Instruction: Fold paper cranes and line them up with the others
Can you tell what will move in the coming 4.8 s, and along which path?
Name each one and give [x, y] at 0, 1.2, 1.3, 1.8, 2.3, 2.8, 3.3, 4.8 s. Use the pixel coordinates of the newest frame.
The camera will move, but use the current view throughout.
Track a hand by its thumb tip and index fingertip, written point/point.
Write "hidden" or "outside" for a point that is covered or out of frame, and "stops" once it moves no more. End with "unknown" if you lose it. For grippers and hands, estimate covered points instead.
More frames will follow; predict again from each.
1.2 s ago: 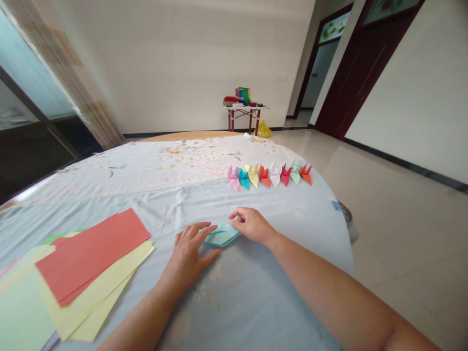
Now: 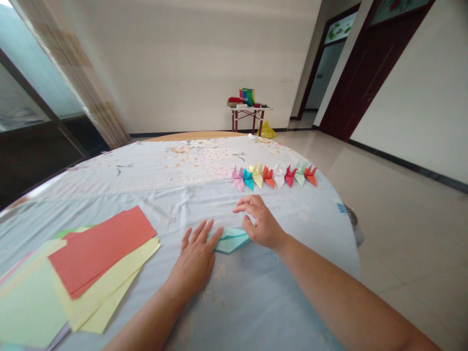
left hand: [205, 252]/[224, 231] [230, 252]/[230, 237] [229, 252]/[229, 237] [230, 251]/[228, 237] [232, 252]/[227, 238] [228, 244]/[227, 230] [223, 234]/[221, 221] [226, 243]/[229, 244]
right hand: [244, 220]/[233, 215] [232, 250]/[226, 233] [232, 249]/[227, 233] [232, 248]/[229, 233] [227, 247]/[223, 227] [232, 245]/[228, 234] [233, 245]/[227, 234] [233, 243]/[233, 239]

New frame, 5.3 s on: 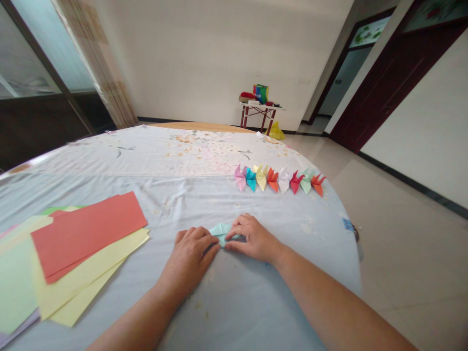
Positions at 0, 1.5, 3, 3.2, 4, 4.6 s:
left hand: [219, 246]/[222, 245] [217, 240]/[213, 244] [218, 243]/[216, 240] [223, 246]/[221, 248] [210, 241]/[219, 233] [220, 248]/[224, 248]
right hand: [226, 249]/[227, 242] [224, 240]/[229, 239] [232, 230]/[228, 224] [234, 227]/[225, 221] [243, 245]/[223, 239] [228, 252]/[226, 242]

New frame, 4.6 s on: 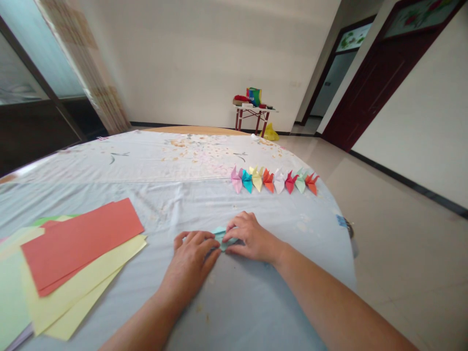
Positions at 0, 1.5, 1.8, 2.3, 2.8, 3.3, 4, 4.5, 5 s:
left hand: [219, 250]/[223, 250] [216, 243]/[214, 247] [222, 259]/[225, 244] [221, 263]/[223, 248] [221, 262]/[223, 248] [221, 261]/[223, 249] [211, 244]/[211, 241] [214, 241]/[215, 241] [212, 250]/[214, 253]
right hand: [227, 254]/[224, 244] [224, 243]/[229, 244] [223, 242]/[228, 240] [234, 237]/[238, 237] [230, 242]/[234, 240] [234, 237]/[237, 234] [226, 238]/[227, 230] [227, 243]/[227, 235] [225, 245]/[224, 246]

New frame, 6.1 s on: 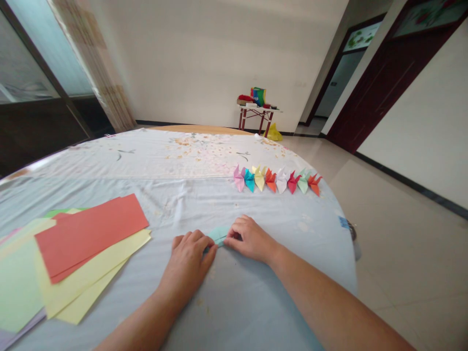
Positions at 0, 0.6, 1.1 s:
left hand: [216, 246]/[215, 251] [217, 244]/[213, 251] [215, 245]/[210, 243]

